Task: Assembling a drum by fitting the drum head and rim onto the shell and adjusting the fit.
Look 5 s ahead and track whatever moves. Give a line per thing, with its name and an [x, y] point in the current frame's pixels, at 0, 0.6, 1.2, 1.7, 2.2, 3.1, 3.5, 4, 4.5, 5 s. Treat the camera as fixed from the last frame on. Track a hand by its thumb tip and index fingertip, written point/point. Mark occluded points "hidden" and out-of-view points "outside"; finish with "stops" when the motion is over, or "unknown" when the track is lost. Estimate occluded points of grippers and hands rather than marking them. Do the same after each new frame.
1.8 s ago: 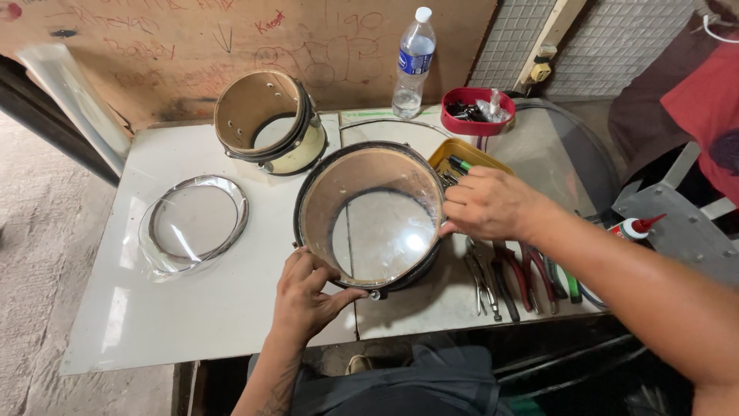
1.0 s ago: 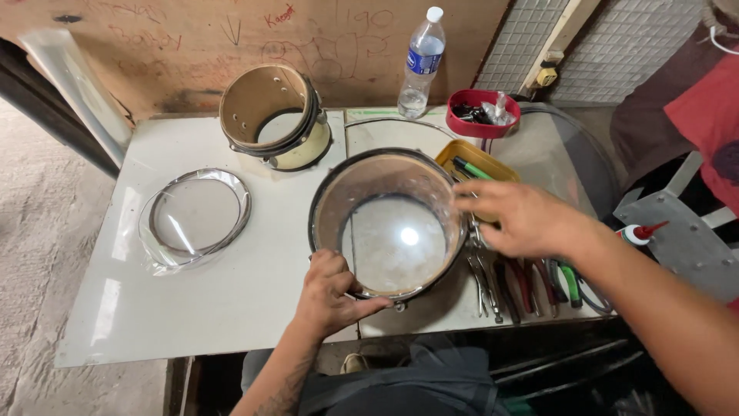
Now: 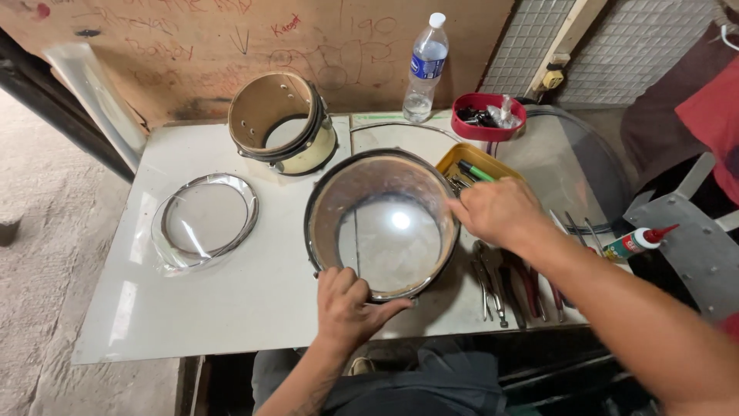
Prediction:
blue drum with clear head and black rim: [382, 226] [375, 221] [377, 214] [377, 211] [379, 210] [375, 210] [377, 211] [378, 212] [384, 209] [384, 217]
slim steel wrench: hidden [455, 174] [468, 208] [470, 209] [463, 205] [480, 193] hidden hidden hidden [467, 164]
left hand: [413, 305]/[361, 302] [399, 293]/[388, 291] [440, 254]/[434, 259] [434, 256]/[423, 243] [310, 176]/[303, 183] [307, 186]/[300, 191] [308, 187]/[300, 190] [306, 188]/[299, 193] [314, 198]/[307, 203] [315, 223]/[304, 226]
right hand: [446, 202]/[477, 213] [436, 172]/[445, 172] [472, 212]/[464, 205] [475, 214]/[462, 209] [469, 217]/[464, 204] [479, 201]/[477, 182] [459, 223]/[456, 195] [457, 225]/[466, 198] [450, 181]/[475, 200] [461, 161]/[469, 158]

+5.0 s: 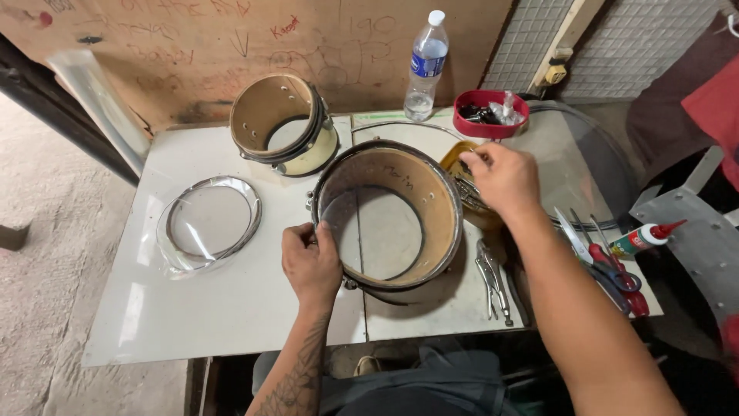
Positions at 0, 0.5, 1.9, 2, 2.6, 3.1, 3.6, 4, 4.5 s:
blue drum with clear head and black rim: [388, 217] [388, 216] [391, 216] [391, 215] [392, 217] [386, 215] [379, 217] stops
slim steel wrench: [471, 162] [467, 270] hidden hidden hidden hidden hidden hidden hidden
left hand: [319, 225]/[308, 228] [321, 226]/[311, 226] [325, 226]/[312, 225] [328, 229]/[313, 226] [370, 291]/[346, 243] [412, 289]/[371, 273] [378, 270]/[357, 267] [365, 269]/[343, 267] [375, 275]/[345, 269]
right hand: [464, 159]/[472, 156] [461, 272]/[450, 264] [471, 281]/[449, 255] [471, 285]/[449, 256] [460, 285]/[469, 255] [458, 209]/[469, 233] [471, 247]/[463, 219] [457, 254]/[454, 221] [452, 258]/[460, 234]

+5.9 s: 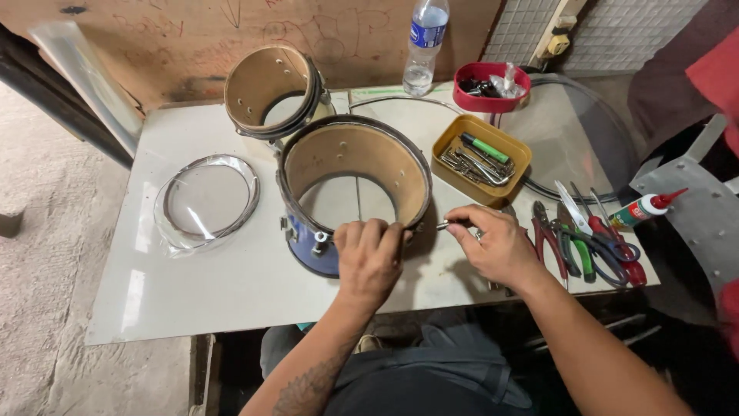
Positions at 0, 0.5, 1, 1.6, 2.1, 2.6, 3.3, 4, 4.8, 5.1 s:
blue drum with clear head and black rim: [353, 194] [379, 183] [382, 185] [381, 183] [380, 184] [375, 186] [407, 199] [407, 199] [388, 197] [387, 197]
slim steel wrench: [460, 228] [476, 202] hidden hidden hidden hidden [482, 163] [492, 170] [482, 202] hidden
small metal drum key: [441, 225] [459, 197] hidden hidden hidden hidden hidden [477, 167] [458, 204] hidden
left hand: [408, 232]/[399, 228] [415, 225]/[416, 218] [352, 196]/[352, 194] [352, 200]/[351, 197] [351, 201]/[350, 200] [362, 229]/[336, 204] [439, 252]/[413, 229] [399, 242]/[382, 218] [433, 235]/[408, 224] [432, 237]/[409, 222]
right hand: [454, 225]/[446, 219] [472, 202]/[464, 194] [468, 194]/[458, 194] [473, 206]/[461, 211] [461, 214]/[450, 186] [444, 223]/[457, 202] [473, 169]/[493, 186] [484, 180]/[481, 167] [463, 202]/[454, 200] [467, 200]/[449, 207]

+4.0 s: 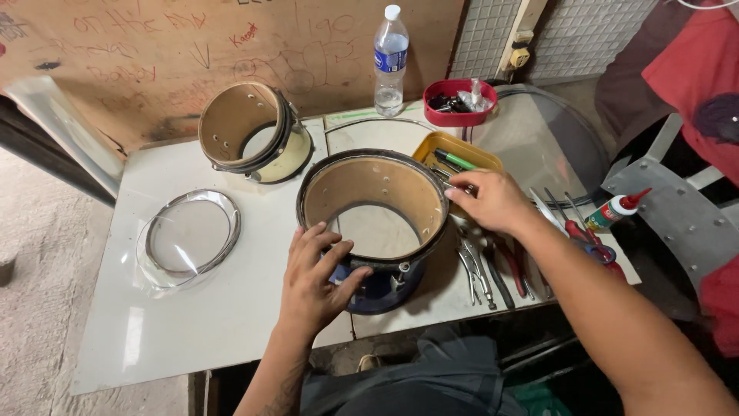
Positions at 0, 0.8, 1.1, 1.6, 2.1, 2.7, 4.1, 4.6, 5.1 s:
blue drum with clear head and black rim: [373, 223] [353, 223] [352, 223] [351, 223] [351, 221] [347, 220] [341, 225] stops
slim steel wrench: [458, 186] [446, 221] hidden hidden hidden hidden [449, 165] [436, 171] [453, 185]
small metal drum key: [443, 184] [422, 224] hidden hidden hidden [415, 200] stops
left hand: [369, 266]/[350, 244] [400, 257]/[375, 248] [399, 260]/[376, 247] [383, 272]/[361, 251] [369, 273]/[339, 260] [381, 268]/[352, 264] stops
right hand: [452, 197]/[449, 184] [428, 222]/[419, 220] [432, 219]/[414, 228] [423, 235]/[419, 210] [407, 233]/[433, 216] [420, 231]/[422, 237] [464, 158]/[469, 149] [450, 166]/[452, 158] [471, 182]/[473, 178]

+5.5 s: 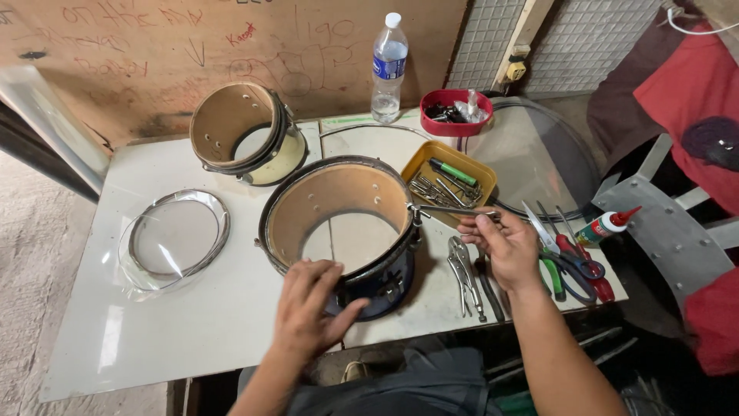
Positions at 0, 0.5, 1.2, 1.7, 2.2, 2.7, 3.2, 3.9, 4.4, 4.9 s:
slim steel wrench: [455, 210] [456, 211] [424, 237] [392, 244] [384, 246] [395, 175] [395, 161] [372, 176] [393, 177] hidden
small metal drum key: [416, 211] [417, 208] [422, 196] [420, 196] [418, 196] [416, 196] [418, 192] hidden hidden hidden
left hand: [367, 302]/[341, 269] [337, 293]/[312, 278] [351, 295]/[322, 280] [350, 297]/[320, 282] [356, 297]/[321, 283] [356, 295]/[323, 282] [359, 293]/[324, 280] [383, 246]/[372, 236] [386, 178]/[395, 172] [388, 244]/[395, 236]
right hand: [478, 220]/[473, 213] [484, 220]/[481, 225] [422, 274]/[415, 255] [380, 267]/[394, 239] [381, 262]/[396, 238] [358, 156]/[374, 151] [383, 159]/[390, 152] [393, 180]/[383, 169] [412, 260]/[428, 219] [382, 278]/[389, 232]

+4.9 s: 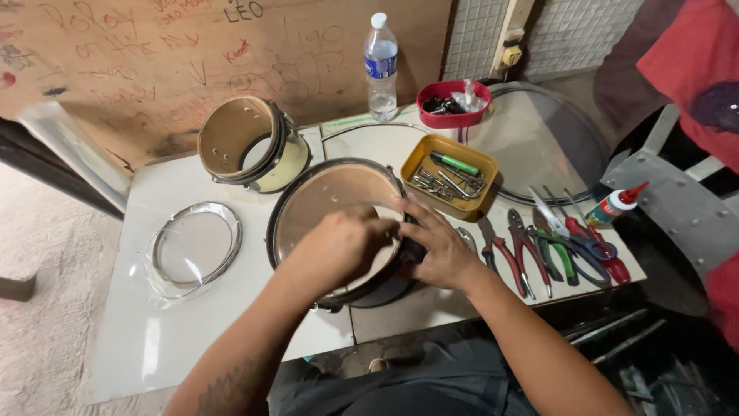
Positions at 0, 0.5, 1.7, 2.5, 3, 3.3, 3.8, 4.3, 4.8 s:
slim steel wrench: hidden hidden hidden [362, 263] [378, 229] [395, 197] [401, 224] [409, 260] [397, 293]
left hand: [387, 239]/[394, 231] [392, 260]/[397, 248] [374, 271]/[387, 250] [326, 276]/[323, 269] [377, 213]/[363, 217] [397, 201]/[393, 196] [424, 210]/[420, 202] [507, 300]/[466, 285] [414, 332]/[384, 282]
right hand: [387, 274]/[389, 228] [385, 280]/[389, 215] [420, 255]/[389, 240] [390, 207]/[388, 160] [398, 182]/[391, 160] [402, 180]/[390, 159] [397, 185]/[393, 160] [385, 186]/[391, 165] [387, 191]/[394, 164]

